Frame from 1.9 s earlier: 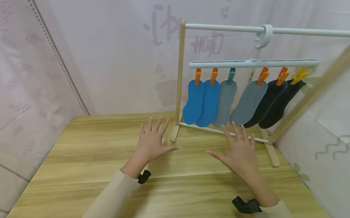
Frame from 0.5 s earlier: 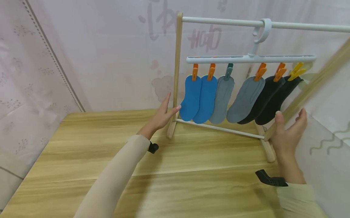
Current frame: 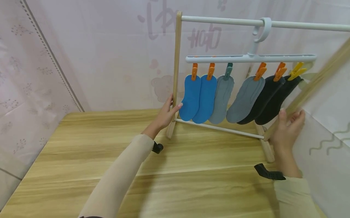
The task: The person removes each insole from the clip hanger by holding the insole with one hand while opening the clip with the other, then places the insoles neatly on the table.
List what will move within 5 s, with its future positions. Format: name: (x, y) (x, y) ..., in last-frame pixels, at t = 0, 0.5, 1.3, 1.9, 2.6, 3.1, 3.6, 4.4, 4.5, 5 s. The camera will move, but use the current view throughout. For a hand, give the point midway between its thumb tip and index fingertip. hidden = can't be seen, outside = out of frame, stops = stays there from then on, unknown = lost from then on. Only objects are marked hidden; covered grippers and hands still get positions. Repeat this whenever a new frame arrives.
wooden drying rack with white rails: (244, 80) (244, 80) (243, 80) (244, 79) (241, 78) (238, 77) (236, 77) stops
white hanger with colored clips: (251, 58) (251, 58) (250, 58) (250, 58) (246, 59) (243, 58) (240, 58) stops
dark gray insole: (278, 101) (278, 100) (279, 100) (281, 101) (285, 99) (289, 100) (292, 100) stops
dark gray insole: (264, 99) (264, 98) (265, 98) (267, 98) (270, 97) (271, 98) (274, 99) stops
light gray insole: (246, 99) (246, 99) (247, 99) (247, 99) (249, 99) (250, 99) (252, 99) stops
left hand: (183, 97) (182, 98) (182, 98) (181, 99) (179, 104) (180, 105) (180, 107) (181, 106) (181, 106) (178, 102)
right hand: (298, 110) (294, 108) (292, 108) (289, 109) (290, 110) (292, 110) (294, 109) (299, 112) (300, 112) (293, 115)

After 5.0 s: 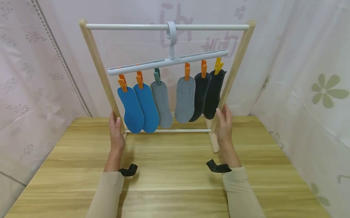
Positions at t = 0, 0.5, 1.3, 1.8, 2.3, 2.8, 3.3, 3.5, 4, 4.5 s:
white hanger with colored clips: (171, 61) (172, 61) (172, 61) (171, 61) (166, 59) stops
dark gray insole: (214, 94) (203, 98) (203, 98) (203, 98) (203, 98) (203, 98) (202, 103) (203, 106) (203, 113) (202, 114)
dark gray insole: (200, 96) (191, 101) stops
light gray insole: (185, 99) (178, 103) stops
left hand: (121, 114) (119, 112) (192, 136) (203, 128) (207, 125) (210, 124) (207, 115) (208, 116) (214, 120) (216, 124)
right hand: (227, 106) (236, 103) (221, 57) (217, 55) (218, 58) (216, 64) (215, 63) stops

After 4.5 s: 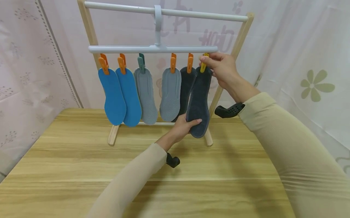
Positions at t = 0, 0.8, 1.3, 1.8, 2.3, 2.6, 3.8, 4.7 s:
white hanger with colored clips: (157, 49) (163, 48) stops
dark gray insole: (199, 102) (202, 113) (199, 130) (198, 140) stops
left hand: (207, 117) (210, 125) (208, 136) (207, 144) (208, 144) (204, 143) (198, 134) (188, 118)

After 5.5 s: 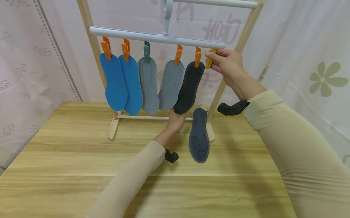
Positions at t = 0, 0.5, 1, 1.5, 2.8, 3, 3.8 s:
dark gray insole: (190, 88) (193, 90) (195, 94) (196, 97) (194, 100) (195, 101) (196, 103)
left hand: (186, 108) (188, 110) (196, 110) (198, 111) (200, 115) stops
right hand: (213, 51) (212, 52) (213, 52) (213, 52) (215, 53) (216, 55) (216, 86)

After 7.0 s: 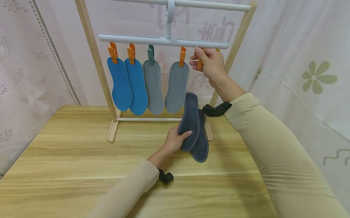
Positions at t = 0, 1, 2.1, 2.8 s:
dark gray insole: (189, 122) (184, 132) (186, 134) (186, 135)
left hand: (197, 131) (189, 135) (188, 137) (183, 120)

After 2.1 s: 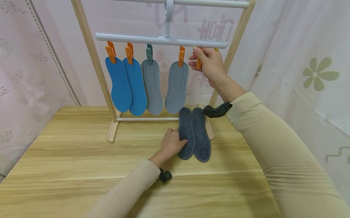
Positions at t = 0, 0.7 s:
left hand: (188, 137) (183, 120)

